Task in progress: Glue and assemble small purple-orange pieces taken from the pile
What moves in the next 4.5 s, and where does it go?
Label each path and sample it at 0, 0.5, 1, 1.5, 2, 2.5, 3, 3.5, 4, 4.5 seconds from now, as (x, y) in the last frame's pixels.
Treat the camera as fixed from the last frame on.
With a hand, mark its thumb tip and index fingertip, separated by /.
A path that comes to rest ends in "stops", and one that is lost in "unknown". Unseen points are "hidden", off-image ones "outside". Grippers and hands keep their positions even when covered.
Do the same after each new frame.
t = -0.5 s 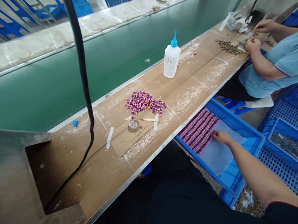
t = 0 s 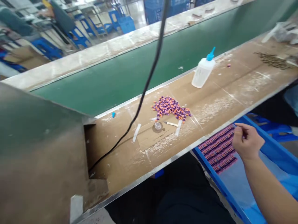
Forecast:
small purple-orange piece: hidden hidden (154, 115) (156, 125) (170, 116) (154, 130) (147, 149) (141, 156) (138, 157) (137, 157)
right hand: (236, 127)/(232, 124) (153, 109)/(152, 111) (152, 115)/(154, 114) (157, 126)/(157, 127) (164, 120)/(164, 119) (157, 133)/(155, 132) (146, 148)/(147, 147) (141, 156)/(140, 156) (140, 157)/(137, 157) (140, 156)/(136, 158)

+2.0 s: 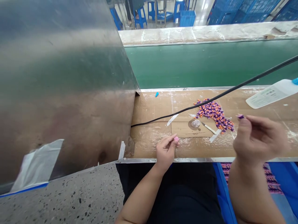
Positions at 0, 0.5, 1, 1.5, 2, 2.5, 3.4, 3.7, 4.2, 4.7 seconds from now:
small purple-orange piece: (241, 117) (206, 122) (184, 136) (179, 138) (176, 138) (175, 137) (177, 138) (181, 139) (181, 143) (186, 141)
small pink piece: (176, 139) (175, 138) (174, 137) (174, 137) (173, 137) (173, 136) (175, 137) (179, 138) (180, 143) (184, 141)
left hand: (177, 139)/(178, 135) (177, 139)/(176, 136) (175, 136)/(176, 136) (173, 137)/(173, 137) (172, 137)/(173, 137) (172, 137)/(173, 137) (175, 140)/(175, 139) (174, 146)/(178, 140) (172, 153)/(179, 144) (170, 147)/(177, 136)
right hand: (230, 118)/(228, 117) (208, 126)/(207, 125) (186, 134)/(182, 134) (181, 138)/(177, 138) (177, 138)/(174, 137) (178, 138)/(174, 138) (179, 140)/(176, 139) (181, 141)/(180, 139) (183, 144)/(182, 143) (189, 142)/(185, 142)

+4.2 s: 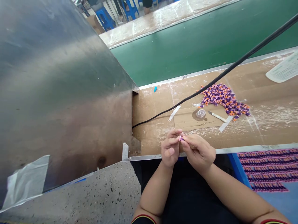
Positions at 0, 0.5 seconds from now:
small purple-orange piece: (182, 139) (188, 135)
small pink piece: (180, 138) (186, 135)
left hand: (172, 150)/(179, 140) (171, 143)/(177, 131)
right hand: (184, 139)/(181, 139) (191, 136)/(188, 137)

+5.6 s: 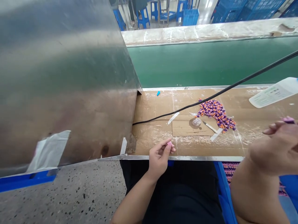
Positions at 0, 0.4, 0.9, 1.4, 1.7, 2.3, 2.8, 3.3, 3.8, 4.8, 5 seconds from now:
small purple-orange piece: (289, 120) (191, 134) (181, 138) (183, 138) (180, 138) (174, 136) (175, 136) (174, 137) (175, 138) (179, 135) (179, 135)
small pink piece: (170, 144) (177, 138) (176, 136) (178, 137) (175, 136) (171, 135) (172, 135) (173, 135) (174, 136) (177, 135) (177, 134)
left hand: (171, 145)/(172, 140) (178, 138)/(178, 136) (177, 136)/(176, 130) (177, 137)/(178, 136) (174, 137)/(174, 136) (170, 136)/(169, 136) (172, 137)/(172, 136) (171, 137)/(173, 137) (172, 138)/(173, 138) (169, 140)/(175, 136) (169, 140)/(176, 136)
right hand: (226, 123)/(227, 116) (192, 134)/(192, 135) (183, 139)/(183, 140) (185, 140)/(185, 141) (181, 141)/(181, 141) (175, 138)/(175, 138) (177, 138)/(175, 137) (177, 139)/(175, 139) (177, 140)/(175, 141) (180, 138)/(178, 139) (181, 138)/(178, 139)

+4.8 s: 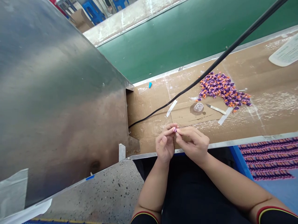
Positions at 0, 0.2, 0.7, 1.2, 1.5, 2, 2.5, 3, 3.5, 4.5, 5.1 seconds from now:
small purple-orange piece: (176, 129) (176, 129) (178, 129) (190, 135) (190, 136) (189, 135) (189, 135) (190, 134) (197, 139) (194, 145) (195, 149)
small pink piece: (174, 129) (174, 129) (175, 128) (189, 135) (189, 136) (188, 136) (188, 136) (189, 135) (196, 144) (192, 148) (194, 152)
left hand: (165, 137)/(173, 131) (165, 138)/(173, 131) (164, 138)/(172, 128) (162, 136)/(170, 129) (163, 135)/(170, 130) (164, 136)/(171, 132) (164, 136)/(172, 132) (165, 135)/(172, 132) (166, 135)/(173, 132) (193, 146)/(191, 147) (196, 151)/(192, 151)
right hand: (178, 131)/(175, 134) (178, 132)/(175, 134) (180, 130)/(178, 131) (191, 132)/(188, 135) (192, 136)/(185, 134) (188, 135)/(188, 137) (187, 135)/(189, 139) (190, 136)/(189, 137) (195, 139)/(192, 142) (189, 144)/(191, 147) (192, 146)/(195, 151)

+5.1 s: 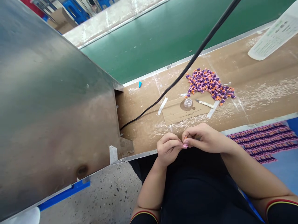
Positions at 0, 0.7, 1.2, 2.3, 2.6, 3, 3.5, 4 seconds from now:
small purple-orange piece: (186, 144) (185, 141) (179, 138) (171, 137) (170, 136) (168, 135) (171, 133) (181, 133)
small pink piece: (185, 146) (184, 144) (175, 139) (169, 137) (168, 135) (166, 135) (161, 130) (160, 129)
left hand: (187, 146)/(183, 146) (185, 143)/(182, 144) (179, 143)/(175, 142) (168, 140)/(168, 141) (166, 138)/(167, 140) (163, 137)/(164, 140) (159, 133)/(161, 137) (159, 132)/(160, 129)
right hand: (182, 141)/(186, 146) (182, 140)/(184, 143) (178, 139)/(177, 140) (173, 138)/(171, 141) (172, 137)/(170, 140) (170, 137)/(168, 140) (171, 134)/(171, 137) (182, 132)/(179, 132)

